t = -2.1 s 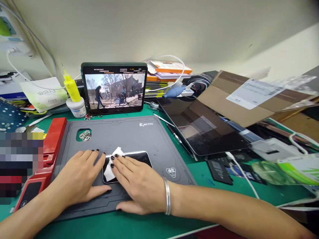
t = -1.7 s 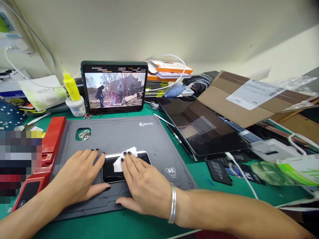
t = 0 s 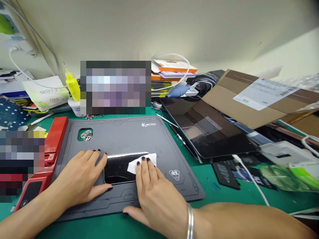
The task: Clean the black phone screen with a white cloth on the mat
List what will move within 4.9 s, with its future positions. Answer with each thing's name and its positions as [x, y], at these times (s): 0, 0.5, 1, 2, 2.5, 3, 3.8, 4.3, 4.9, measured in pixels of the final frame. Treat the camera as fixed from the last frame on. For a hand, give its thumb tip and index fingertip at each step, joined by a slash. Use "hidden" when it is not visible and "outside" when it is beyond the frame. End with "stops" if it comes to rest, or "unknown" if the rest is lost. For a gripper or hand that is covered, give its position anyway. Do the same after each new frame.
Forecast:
white cleaning cloth: [142, 163] [142, 160] [142, 158] [141, 161] [138, 156] [142, 165] [144, 161] [142, 163] [142, 156]
right hand: [121, 203]/[135, 163] [122, 200]/[136, 163] [123, 199]/[136, 161] [123, 200]/[136, 165] [121, 194]/[133, 159] [122, 205]/[135, 166] [124, 200]/[138, 163] [123, 207]/[136, 165] [123, 195]/[137, 159]

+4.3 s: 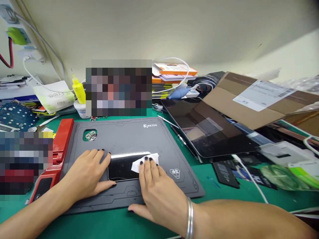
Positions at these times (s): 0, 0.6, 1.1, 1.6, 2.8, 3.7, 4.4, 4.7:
white cleaning cloth: [145, 162] [144, 156] [147, 163] [149, 164] [145, 161] [144, 160] [121, 167] [119, 169]
right hand: [127, 202]/[139, 163] [127, 192]/[140, 158] [127, 202]/[140, 163] [128, 202]/[143, 164] [127, 205]/[139, 163] [127, 198]/[139, 162] [128, 186]/[120, 176] [125, 185]/[126, 186]

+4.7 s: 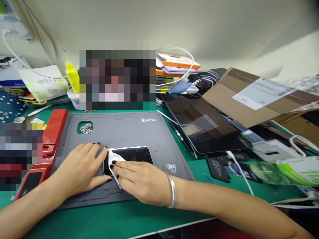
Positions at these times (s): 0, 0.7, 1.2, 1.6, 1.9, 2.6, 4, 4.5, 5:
white cleaning cloth: [115, 164] [118, 159] [118, 161] [122, 158] [130, 152] [143, 146] [146, 149] [145, 144] [148, 151]
right hand: [120, 181]/[121, 181] [120, 171]/[120, 170] [119, 176]/[121, 176] [125, 168]/[128, 173] [133, 165]/[133, 171] [145, 163]/[142, 168] [144, 162]/[141, 166] [146, 160]/[143, 163] [146, 166]/[143, 169]

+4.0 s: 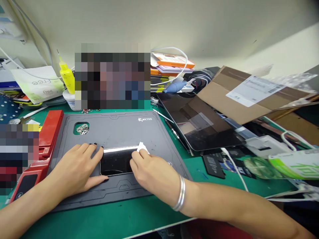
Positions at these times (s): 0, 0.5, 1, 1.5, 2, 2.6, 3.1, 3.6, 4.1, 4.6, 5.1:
white cleaning cloth: [142, 148] [141, 144] [144, 151] [144, 150] [141, 145] [139, 141] [139, 142] [140, 147] [140, 145] stops
right hand: [141, 162]/[138, 166] [142, 159]/[139, 163] [142, 166]/[140, 169] [142, 164]/[139, 169] [143, 160]/[139, 165] [142, 154]/[138, 160] [141, 158]/[138, 163] stops

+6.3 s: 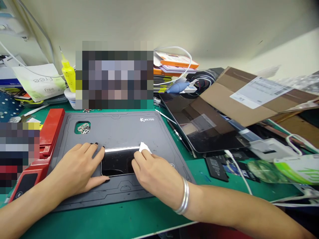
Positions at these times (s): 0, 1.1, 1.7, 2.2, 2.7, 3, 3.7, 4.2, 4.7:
white cleaning cloth: [144, 147] [145, 145] [142, 143] [138, 144] [115, 158] [111, 152] [107, 159] [109, 152] [107, 157]
right hand: [143, 164]/[141, 170] [143, 161]/[140, 165] [143, 159]/[140, 164] [138, 160]/[136, 168] [117, 174]/[120, 177] [113, 171]/[112, 170] [113, 185]/[103, 170] [115, 209]/[103, 166] [116, 218]/[102, 170]

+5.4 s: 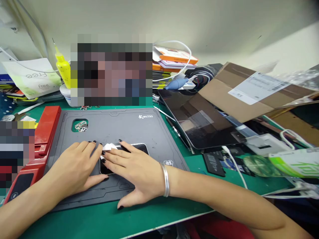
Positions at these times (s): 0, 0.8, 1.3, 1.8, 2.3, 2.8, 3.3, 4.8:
white cleaning cloth: [108, 149] [108, 150] [105, 158] [108, 146] [105, 157] [111, 146] [111, 148] [109, 150]
right hand: [116, 207]/[103, 163] [117, 211]/[104, 165] [116, 217]/[101, 172] [115, 209]/[102, 163] [117, 218]/[103, 169] [116, 208]/[107, 161] [117, 207]/[107, 161] [118, 218]/[104, 169]

